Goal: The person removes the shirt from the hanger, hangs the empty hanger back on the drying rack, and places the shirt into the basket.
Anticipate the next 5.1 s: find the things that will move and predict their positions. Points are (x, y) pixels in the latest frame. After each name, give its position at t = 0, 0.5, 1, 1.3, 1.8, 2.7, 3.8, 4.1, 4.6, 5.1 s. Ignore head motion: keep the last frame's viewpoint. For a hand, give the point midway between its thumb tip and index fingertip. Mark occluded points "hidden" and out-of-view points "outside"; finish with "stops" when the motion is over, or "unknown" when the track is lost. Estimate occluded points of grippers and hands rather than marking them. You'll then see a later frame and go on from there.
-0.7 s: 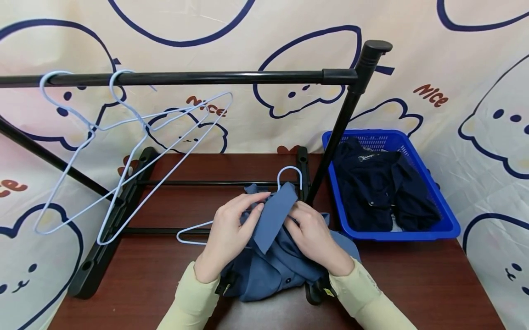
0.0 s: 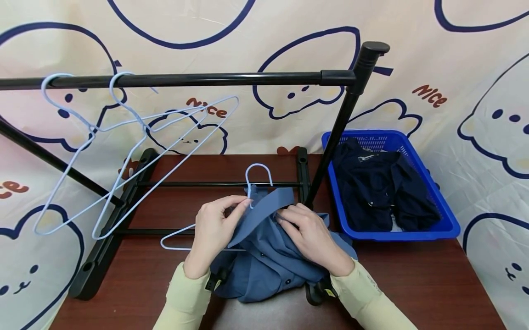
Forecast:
light blue wire hanger: (244, 229) (216, 229) (189, 223) (175, 222) (155, 221) (140, 219) (134, 217) (133, 218) (119, 217) (108, 210)
left hand: (244, 201) (214, 196) (179, 196) (159, 199) (135, 201) (113, 202) (110, 206) (110, 207) (92, 209) (75, 206)
right hand: (271, 220) (277, 221) (283, 222) (275, 249) (278, 234) (291, 113) (262, 72) stops

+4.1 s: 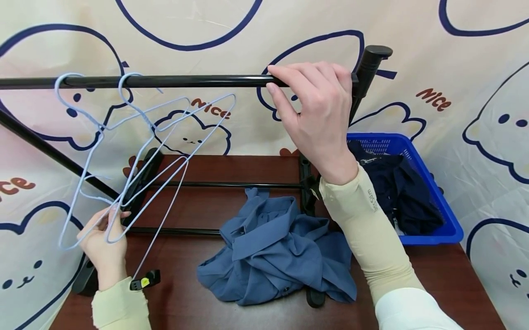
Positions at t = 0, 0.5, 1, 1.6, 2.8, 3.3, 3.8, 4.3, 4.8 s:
light blue wire hanger: (136, 216) (124, 215) (113, 208) (106, 199) (79, 171) (67, 157) (68, 143) (81, 154) (85, 155)
left hand: (115, 205) (98, 206) (81, 203) (73, 198) (22, 153) (14, 136) (19, 112) (32, 125) (10, 127)

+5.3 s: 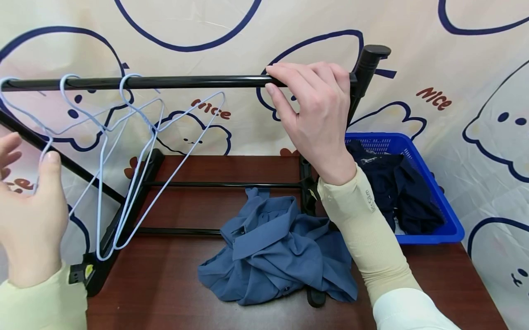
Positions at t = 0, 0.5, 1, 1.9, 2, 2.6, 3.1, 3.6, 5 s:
slate blue button-up shirt: (275, 250) (275, 250) (275, 250) (275, 250) (275, 250) (282, 251) (287, 251) (284, 250) (283, 248)
left hand: (24, 144) (51, 167) (102, 192) (185, 194) (200, 199) (276, 258) (277, 250) (276, 248) (269, 237)
right hand: (263, 73) (263, 74) (262, 74) (262, 74) (263, 74) (261, 77) (269, 121) (274, 211) (290, 246)

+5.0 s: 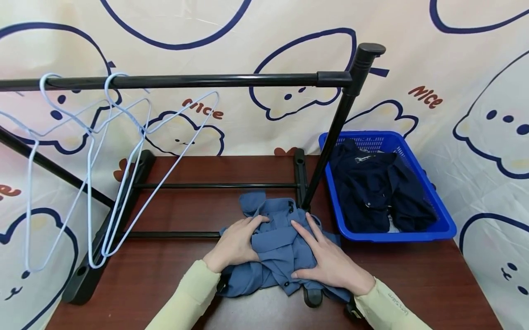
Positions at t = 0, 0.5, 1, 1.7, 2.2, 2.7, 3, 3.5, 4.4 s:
slate blue button-up shirt: (279, 249) (279, 242) (292, 226) (409, 166) (387, 181) (391, 181) (386, 186) (382, 186) hidden
left hand: (264, 238) (269, 231) (282, 216) (378, 172) (371, 179) (366, 196) (364, 198) (362, 198) unknown
right hand: (286, 246) (291, 236) (311, 223) (438, 159) (409, 164) (413, 168) (389, 177) (378, 186) unknown

